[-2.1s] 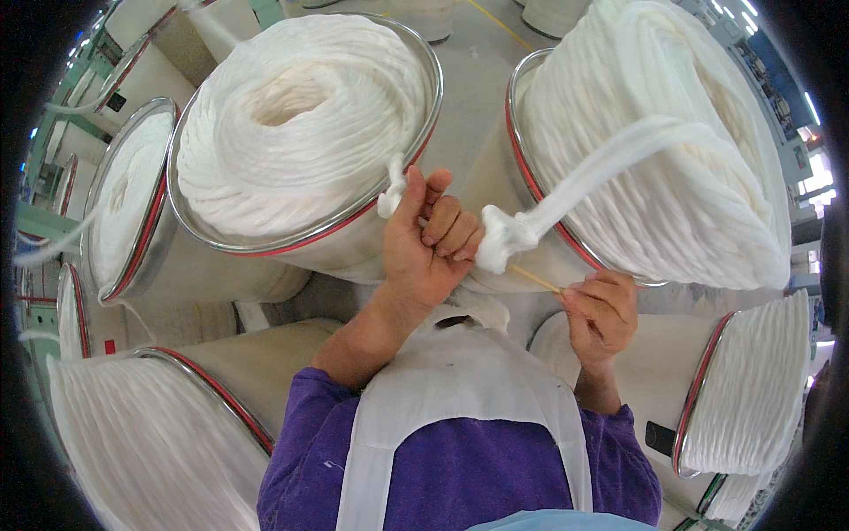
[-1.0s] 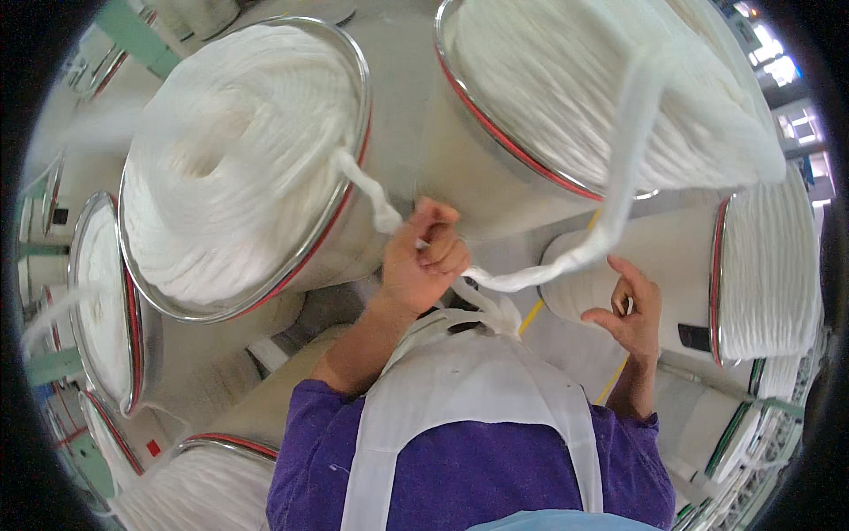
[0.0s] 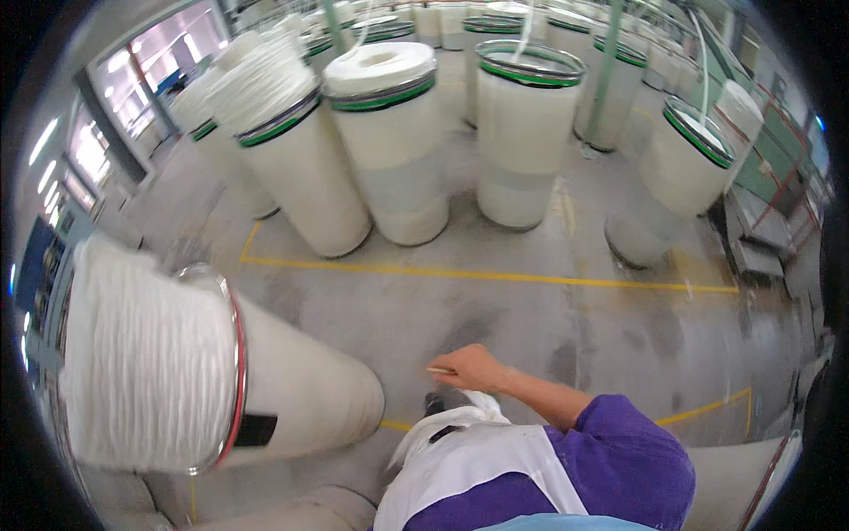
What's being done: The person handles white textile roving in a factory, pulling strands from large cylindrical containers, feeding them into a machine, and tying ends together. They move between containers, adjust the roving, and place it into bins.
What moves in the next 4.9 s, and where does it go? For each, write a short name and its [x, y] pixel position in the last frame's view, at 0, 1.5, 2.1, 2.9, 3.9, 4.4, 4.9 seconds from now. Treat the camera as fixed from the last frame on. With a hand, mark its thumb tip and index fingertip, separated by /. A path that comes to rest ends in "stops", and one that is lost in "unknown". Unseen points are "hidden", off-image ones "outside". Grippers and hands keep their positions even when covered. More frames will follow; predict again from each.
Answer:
empty green-banded can: hidden [494, 66] [494, 66] [494, 66] [478, 39] [468, 33] [468, 33]
green-banded can with a scrap of white fiber: [610, 93] [610, 93] [610, 93] [610, 93] [605, 90] [587, 68] [568, 53]
left hand: [395, 483]/[394, 483] [580, 164]/[583, 159] [585, 127]/[583, 125] [530, 47]/[528, 41] [486, 33]/[482, 31] [511, 37]/[511, 31] [550, 44]/[551, 42]
right hand: [440, 380]/[436, 369] [590, 157]/[587, 163] [589, 105]/[586, 108] [569, 51]/[568, 48] [618, 61]/[621, 57] [587, 54]/[590, 51] [585, 52]/[583, 50]

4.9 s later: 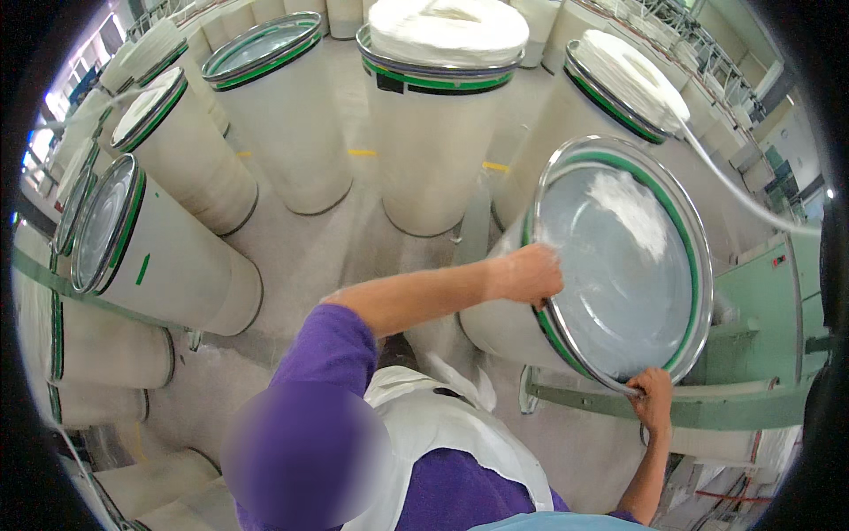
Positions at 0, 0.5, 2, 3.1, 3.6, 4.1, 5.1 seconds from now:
green-banded can with a scrap of white fiber: [590, 272] [533, 278] [258, 138] [215, 16] stops
empty green-banded can with a green side mark: [159, 255] [159, 255] [159, 255] [141, 262] [201, 182] [223, 102] [224, 58]
left hand: [535, 308]/[544, 289] [526, 429]/[529, 414] [169, 201]/[158, 188] [159, 270]/[152, 261] [130, 240]/[134, 222] [183, 132]/[179, 121] [193, 74]/[194, 68]
right hand: [634, 395]/[636, 387] [660, 334]/[653, 322] [287, 144]/[286, 124] [165, 190]/[158, 187] [176, 206]/[175, 201] [226, 104]/[230, 91] [251, 69]/[246, 64]

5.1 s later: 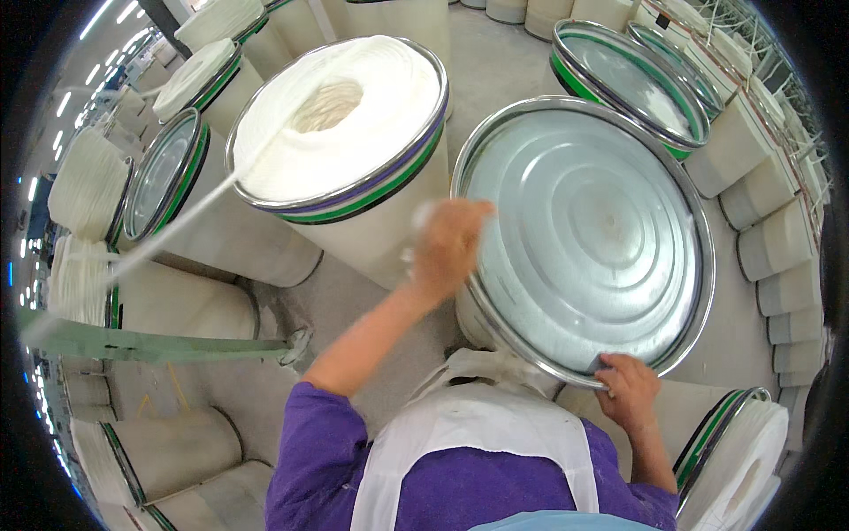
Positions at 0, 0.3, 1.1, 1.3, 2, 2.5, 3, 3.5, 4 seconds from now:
empty green-banded can with a green side mark: [573, 246] [571, 223] [581, 114] [566, 103] [524, 55] stops
green-and-blue-banded can of coiled roving: [352, 153] [350, 152] [346, 157] [349, 170] [385, 245] [420, 299] [350, 335] [287, 392] [296, 407]
empty green-banded can: [212, 199] [212, 199] [212, 199] [212, 199] [212, 199] [212, 199] [212, 199] [212, 199] [211, 221]
left hand: [481, 232]/[493, 217] [433, 158]/[444, 144] [447, 79]/[444, 77] [450, 108]/[450, 96] [439, 384]/[421, 372] [498, 437]/[474, 439] [459, 449]/[443, 454] [365, 483]/[350, 484] [384, 500]/[387, 510]
right hand: [601, 385]/[604, 376] [601, 367]/[603, 361] [636, 156]/[641, 140] [641, 132]/[644, 113] [567, 157]/[555, 131] [544, 182]/[507, 160] [400, 190]/[370, 191] [268, 269]/[246, 267] [203, 167]/[199, 157]

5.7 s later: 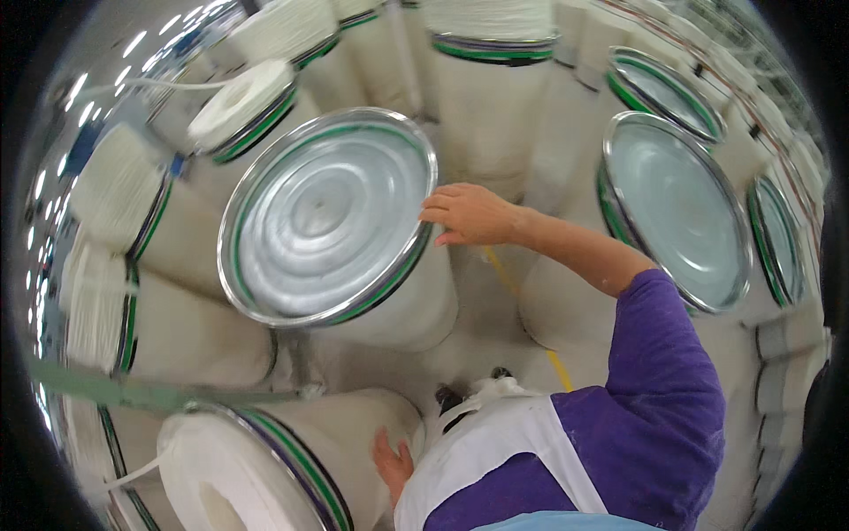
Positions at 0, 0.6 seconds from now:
empty green-banded can with a green side mark: [643, 232] [665, 239]
empty green-banded can: [345, 232] [431, 254]
left hand: [402, 448]/[379, 435] [353, 306]/[323, 317]
right hand: [433, 247]/[427, 223] [669, 293]/[684, 287]

